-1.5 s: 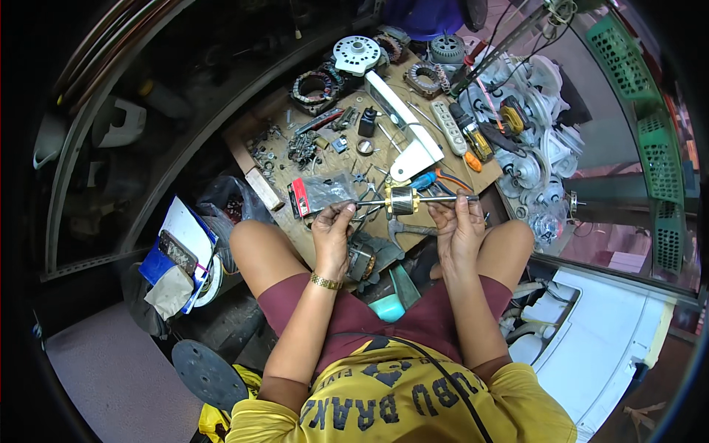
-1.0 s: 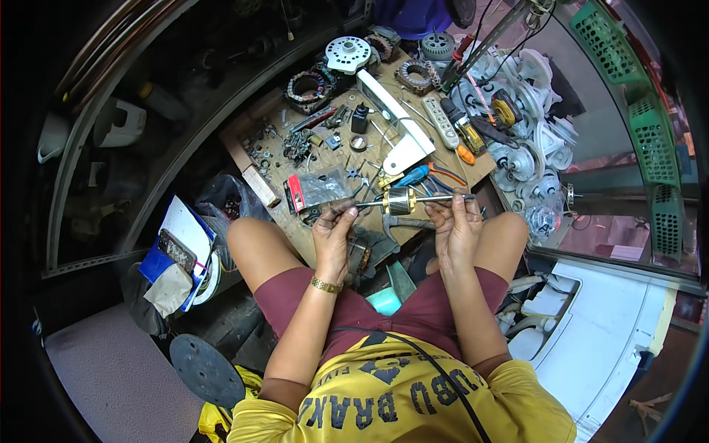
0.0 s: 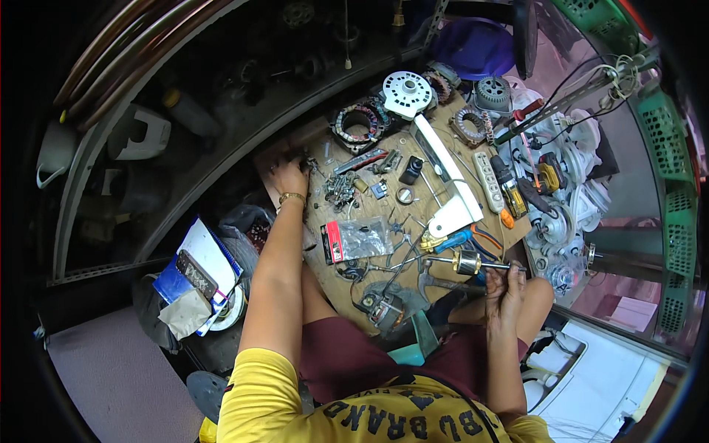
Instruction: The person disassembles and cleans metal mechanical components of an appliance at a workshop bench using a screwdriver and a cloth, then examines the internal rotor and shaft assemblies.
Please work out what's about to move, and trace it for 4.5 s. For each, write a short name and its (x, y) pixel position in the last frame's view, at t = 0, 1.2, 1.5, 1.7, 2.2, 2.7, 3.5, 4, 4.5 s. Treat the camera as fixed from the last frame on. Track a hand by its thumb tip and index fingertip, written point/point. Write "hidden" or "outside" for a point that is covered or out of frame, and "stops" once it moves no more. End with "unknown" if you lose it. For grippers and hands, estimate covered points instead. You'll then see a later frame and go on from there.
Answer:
metal rotor with shaft: (468, 262) (458, 260) (458, 275) (472, 293) (478, 319) (477, 321) (472, 320) (467, 305) (483, 295)
left hand: (307, 169)/(300, 158) (297, 190)/(303, 197) (377, 254)/(387, 259) (407, 278)/(418, 284) (426, 308)/(430, 304) (443, 320)/(443, 303) (443, 323)/(444, 314) (409, 282)/(408, 270) (416, 276)/(413, 279)
right hand: (516, 268)/(512, 263) (507, 265)/(502, 261) (514, 282)/(509, 276) (525, 302)/(522, 295) (530, 330)/(528, 324) (529, 329)/(526, 323) (521, 324)/(517, 320) (512, 308)/(508, 306) (524, 301)/(521, 298)

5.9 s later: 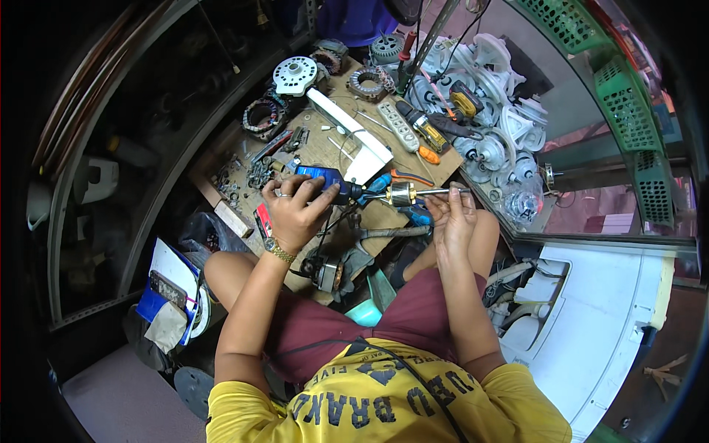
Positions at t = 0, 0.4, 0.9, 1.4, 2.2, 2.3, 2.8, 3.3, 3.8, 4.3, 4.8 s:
metal rotor with shaft: (401, 194) (401, 199) (401, 202) (401, 202) (397, 188) (396, 186) (407, 184) (428, 199) (416, 228) (380, 268) (341, 277)
small black oil bottle with blue label: (326, 183) (330, 188) (328, 192) (329, 192) (327, 180) (328, 176) (315, 146) stops
square motor stator with housing: (325, 274) (325, 274) (325, 274) (325, 274) (325, 274) (325, 274) (325, 274) (325, 274) (327, 274) (327, 266) (340, 275)
left hand: (326, 205)/(336, 188) (333, 210)/(344, 196) (332, 215)/(342, 201) (329, 215)/(340, 201) (325, 197)/(327, 174) (326, 198)/(333, 174) (319, 157)/(308, 144) (313, 179)/(288, 164) (341, 280)/(318, 251) (322, 261)/(324, 243) (333, 256)/(338, 242)
right hand: (455, 191)/(452, 187) (456, 194)/(452, 194) (455, 198)/(452, 193) (455, 198)/(452, 193) (449, 185)/(447, 183) (448, 183)/(446, 179) (459, 180)/(458, 177) (486, 190)/(480, 188) (474, 214)/(469, 212) (443, 251)/(442, 240) (357, 268)/(353, 261)

